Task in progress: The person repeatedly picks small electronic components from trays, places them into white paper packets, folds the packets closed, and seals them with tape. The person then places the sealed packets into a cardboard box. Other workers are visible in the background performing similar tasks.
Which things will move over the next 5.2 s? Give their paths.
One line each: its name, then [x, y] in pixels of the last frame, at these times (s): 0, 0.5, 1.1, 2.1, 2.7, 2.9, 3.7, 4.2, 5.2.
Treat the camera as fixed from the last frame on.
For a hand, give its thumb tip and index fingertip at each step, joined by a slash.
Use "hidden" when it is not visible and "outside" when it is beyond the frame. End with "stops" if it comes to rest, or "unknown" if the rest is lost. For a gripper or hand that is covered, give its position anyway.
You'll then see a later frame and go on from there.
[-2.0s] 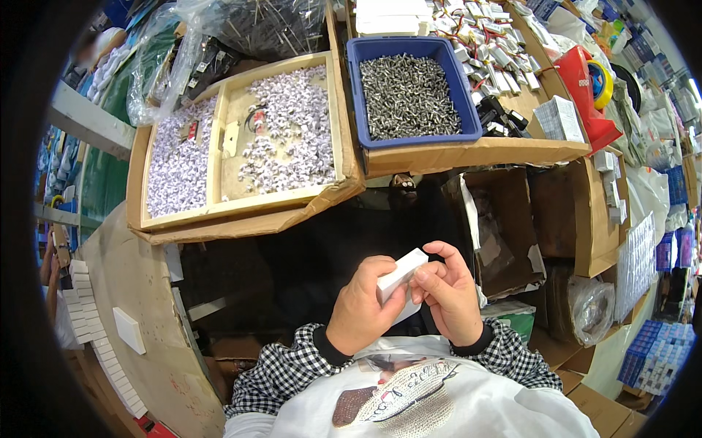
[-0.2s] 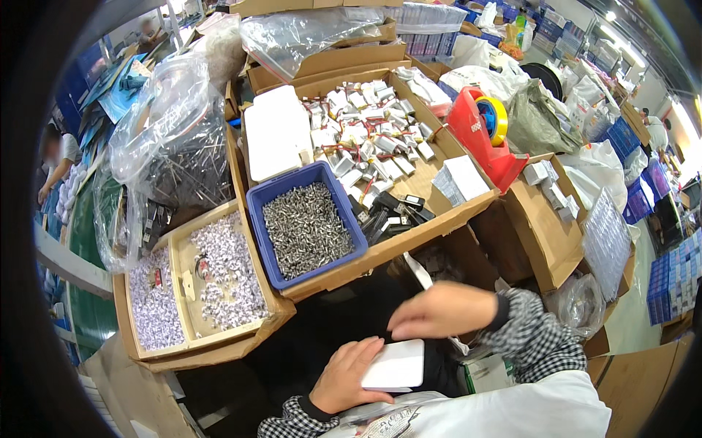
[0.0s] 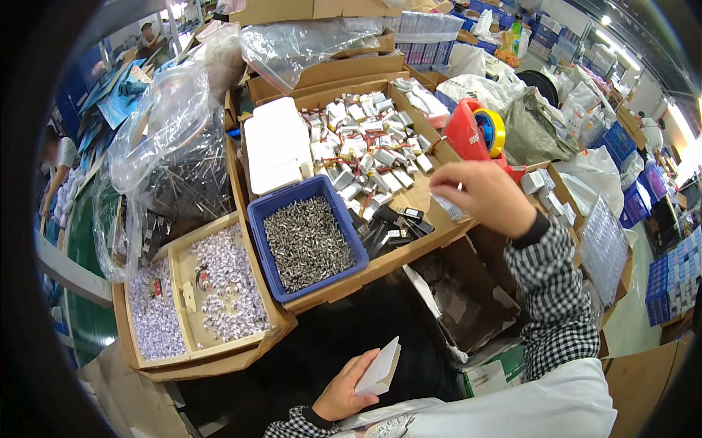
white paper packet box: [380, 369] [373, 361] [368, 358] hidden hidden [365, 365] [378, 356] [378, 346] [348, 374]
small silver battery with wires: hidden [374, 175] [457, 158] [461, 179] [469, 179] [474, 177] [472, 170] [471, 159] [323, 365]
folded printed paper leaflet: [464, 190] [464, 190] [464, 190] [464, 190] [464, 191] [469, 189] [458, 188] [460, 186] [313, 374]
left hand: [381, 400]/[375, 350] [361, 385]/[372, 351] [356, 383]/[368, 349] unknown
right hand: [438, 194]/[435, 189] [377, 183]/[387, 174] [456, 161]/[453, 156] [470, 180]/[456, 170] [474, 182]/[470, 168] [481, 176]/[481, 167] [481, 168]/[480, 152] [477, 149]/[466, 129] [333, 372]/[322, 365]

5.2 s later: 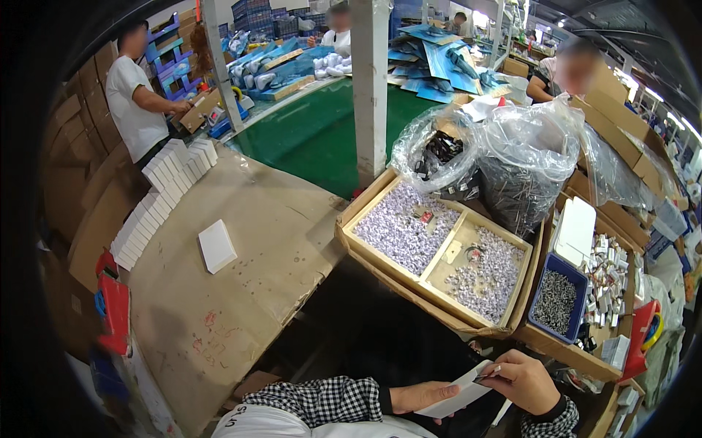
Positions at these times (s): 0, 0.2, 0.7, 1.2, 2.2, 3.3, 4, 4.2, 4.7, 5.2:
white paper packet box: [455, 394] [460, 393] [452, 393] [451, 400] [454, 397] [453, 397] [454, 395] [455, 394] [465, 398] [461, 378]
folded printed paper leaflet: [483, 372] [484, 378] [460, 384] [460, 392] [459, 392] [460, 390] [461, 387] [462, 386] hidden hidden
black USB charger component: hidden hidden hidden hidden hidden hidden hidden hidden [592, 332] [541, 357]
left hand: [458, 383]/[467, 399] [455, 382]/[467, 398] [442, 378]/[463, 395] [444, 384]/[459, 404] [449, 382]/[459, 403] [446, 382]/[460, 400] [447, 382]/[462, 398] [447, 380]/[463, 398] [454, 388]/[470, 402] [441, 366]/[474, 380]
right hand: [485, 383]/[486, 373] [502, 383]/[500, 371] [580, 359]/[581, 351] [599, 334]/[599, 333] [582, 349]/[583, 340] [571, 352]/[571, 343] [593, 342]/[588, 339] [603, 328]/[604, 329] [590, 330]/[596, 312] [551, 364]/[555, 347]

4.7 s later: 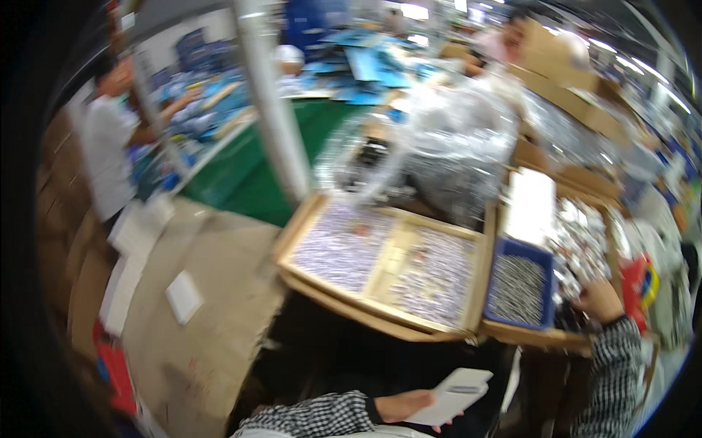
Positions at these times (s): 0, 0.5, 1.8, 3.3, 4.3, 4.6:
white paper packet box: [450, 400] [433, 384] [437, 387] [425, 378] [420, 377] [418, 374]
black USB charger component: [578, 303] [508, 355] [439, 375] hidden hidden hidden
tiny white plastic part: hidden hidden hidden hidden [411, 270] [425, 264]
left hand: [432, 393]/[460, 401] [405, 378]/[452, 382] [409, 391]/[450, 385] [398, 376]/[443, 375] [387, 373]/[441, 377] [384, 371]/[438, 373]
right hand: [575, 302]/[578, 281] [522, 360]/[522, 342] [454, 366]/[472, 346] [514, 294]/[517, 288] [416, 274]/[416, 268] [419, 267]/[419, 262]

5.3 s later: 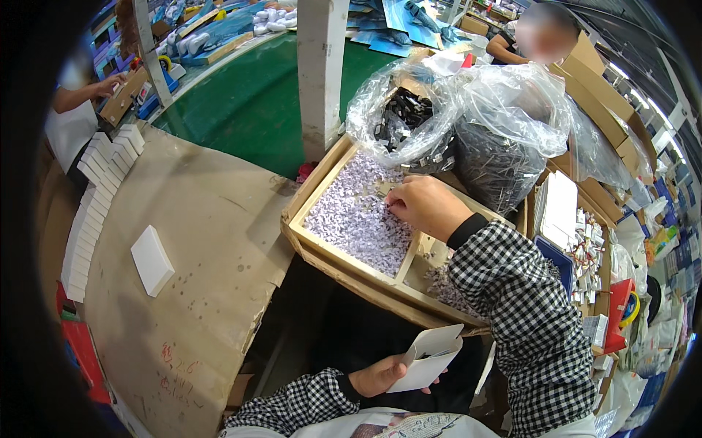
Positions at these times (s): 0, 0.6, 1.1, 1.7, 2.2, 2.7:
white paper packet box: [427, 360] [429, 371] [471, 381] [456, 407] stops
left hand: [399, 363]/[438, 354] [399, 367]/[451, 363] [458, 375]/[470, 357] [458, 399]/[463, 390] [457, 393]/[456, 392] [458, 389]/[465, 380]
right hand: [394, 208]/[394, 202] [460, 356]/[459, 344] [494, 382]/[508, 362] [477, 403]/[475, 397] stops

